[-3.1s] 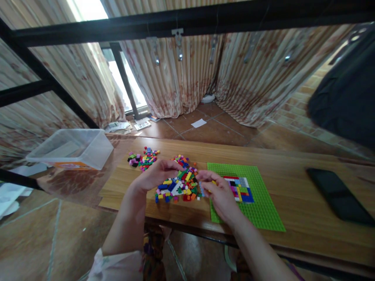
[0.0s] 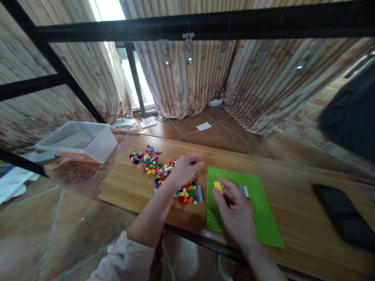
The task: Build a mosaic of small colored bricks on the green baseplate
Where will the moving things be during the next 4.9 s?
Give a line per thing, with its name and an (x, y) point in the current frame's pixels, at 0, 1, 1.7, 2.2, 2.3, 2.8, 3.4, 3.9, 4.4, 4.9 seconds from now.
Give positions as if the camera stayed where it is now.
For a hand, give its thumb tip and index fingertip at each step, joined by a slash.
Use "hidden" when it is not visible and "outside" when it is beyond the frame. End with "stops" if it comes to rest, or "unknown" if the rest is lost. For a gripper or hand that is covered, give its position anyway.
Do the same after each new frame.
long yellow brick: (218, 187) (202, 184) stops
small lime green brick: hidden (193, 186) (217, 182) (235, 179) (240, 179) (226, 182) hidden hidden hidden (226, 184)
left hand: (204, 165)/(206, 157) (191, 186)/(194, 189) (220, 186)/(217, 181) (221, 179)/(219, 175) (217, 177)/(218, 174) (217, 185)/(228, 176) (217, 188)/(234, 186) (216, 187)/(233, 187) (188, 162)/(199, 156) (192, 165)/(202, 161)
right hand: (215, 191)/(216, 181) (203, 196)/(199, 188) (219, 186)/(218, 180) (234, 183)/(233, 177) (239, 182)/(237, 177) (227, 185)/(226, 181) (226, 186)/(225, 183) (229, 184)/(231, 178) (210, 195)/(203, 191) (205, 192)/(200, 183)

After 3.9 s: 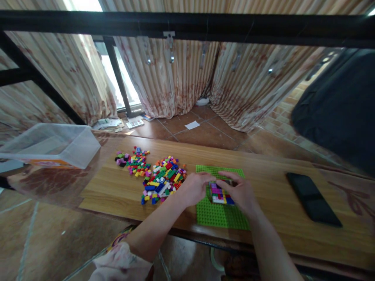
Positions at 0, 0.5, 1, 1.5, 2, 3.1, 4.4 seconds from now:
small orange brick: (180, 199) (180, 199) (180, 199) (180, 199) hidden (214, 173) (237, 198)
left hand: (204, 185)/(220, 183) (176, 162)/(187, 155) (180, 165)/(190, 160) (175, 175)/(184, 173) (178, 171)/(186, 172) (184, 171)/(189, 172) (192, 176)/(198, 179)
right hand: (216, 181)/(217, 174) (199, 192)/(192, 190) (194, 190)/(189, 182) (191, 191)/(187, 188) (186, 194)/(175, 185) (212, 176)/(211, 171) (238, 201)/(234, 194)

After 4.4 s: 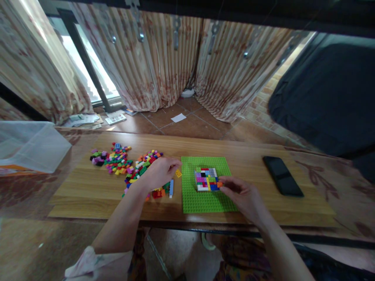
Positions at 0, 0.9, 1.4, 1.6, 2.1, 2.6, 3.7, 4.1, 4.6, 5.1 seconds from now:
small orange brick: (155, 194) (155, 194) (155, 194) (155, 194) (161, 191) (167, 188) (209, 166) (206, 170) (203, 170) (203, 171)
left hand: (176, 168)/(183, 170) (174, 167)/(181, 170) (174, 167)/(179, 170) (170, 164)/(176, 165) (165, 163)/(171, 163) (163, 163)/(170, 163) (182, 171)/(191, 167) (191, 173)/(198, 165) stops
right hand: (220, 187)/(217, 181) (220, 188)/(216, 186) (220, 190)/(216, 186) (227, 185)/(226, 173) (170, 197)/(165, 191) (168, 192)/(163, 188) (211, 167)/(208, 164) (211, 168)/(203, 166) (206, 168)/(200, 163) (207, 166)/(204, 161)

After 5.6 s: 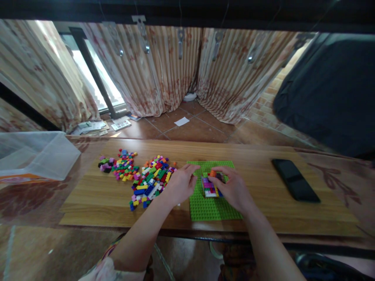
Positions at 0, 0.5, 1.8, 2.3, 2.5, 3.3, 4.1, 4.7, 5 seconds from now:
long yellow brick: (183, 178) (183, 178) (183, 178) (183, 178) (183, 178) (183, 178) (183, 178) (186, 170) (200, 168)
left hand: (195, 176)/(201, 168) (195, 177)/(202, 171) (199, 183)/(213, 176) (198, 184)/(213, 176) (197, 179)/(208, 169) (168, 177)/(172, 174) (175, 180)/(180, 180) (185, 174)/(188, 169) (200, 171)/(202, 165)
right hand: (210, 177)/(211, 171) (214, 180)/(213, 170) (213, 175)/(209, 173) (213, 176)/(209, 173) (218, 172)/(215, 164) (220, 168)/(217, 168) (221, 168)/(217, 168) (225, 167)/(221, 166) (211, 175)/(209, 166)

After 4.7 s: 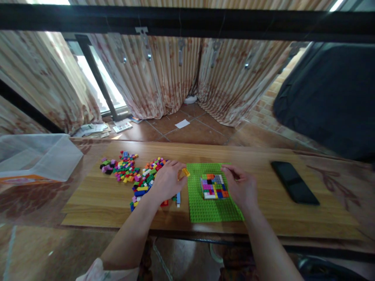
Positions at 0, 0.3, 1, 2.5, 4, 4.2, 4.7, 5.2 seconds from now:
long yellow brick: (186, 172) (200, 169) (218, 175) stops
small red brick: (166, 203) (166, 203) (166, 203) (166, 203) (166, 203) (166, 203) (166, 203) (171, 195)
left hand: (185, 176)/(188, 171) (200, 173)/(202, 167) (205, 179)/(209, 170) (213, 184)/(217, 176) (175, 167)/(182, 165) (174, 166)/(181, 164) (174, 168)/(180, 165) (176, 169)/(182, 167)
right hand: (225, 169)/(220, 168) (211, 177)/(209, 167) (219, 179)/(216, 174) (219, 171)/(215, 174) (196, 192)/(193, 187) (175, 208)/(170, 196) (176, 203)/(169, 196) (169, 207)/(164, 206)

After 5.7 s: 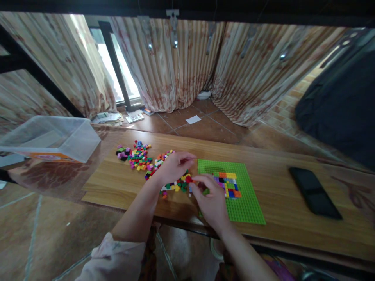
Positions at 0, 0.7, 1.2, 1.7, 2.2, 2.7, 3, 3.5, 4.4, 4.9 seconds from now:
small red brick: (189, 180) (189, 169) (194, 170) (209, 171) (244, 175) (235, 179) (234, 180) (234, 180) (236, 179) hidden
left hand: (194, 163)/(198, 162) (192, 170)/(195, 165) (196, 172)/(202, 168) (211, 175)/(217, 162) (209, 171)/(213, 165) (211, 175)/(216, 170) (211, 176)/(216, 171) (212, 177)/(218, 173) (211, 182)/(217, 172) (197, 163)/(200, 156)
right hand: (192, 185)/(189, 183) (194, 185)/(190, 186) (198, 182)/(194, 178) (209, 177)/(209, 170) (242, 176)/(242, 174) (233, 179)/(236, 178) (234, 181)/(236, 181) (231, 179)/(233, 177) (231, 179)/(232, 177) (230, 173)/(228, 173)

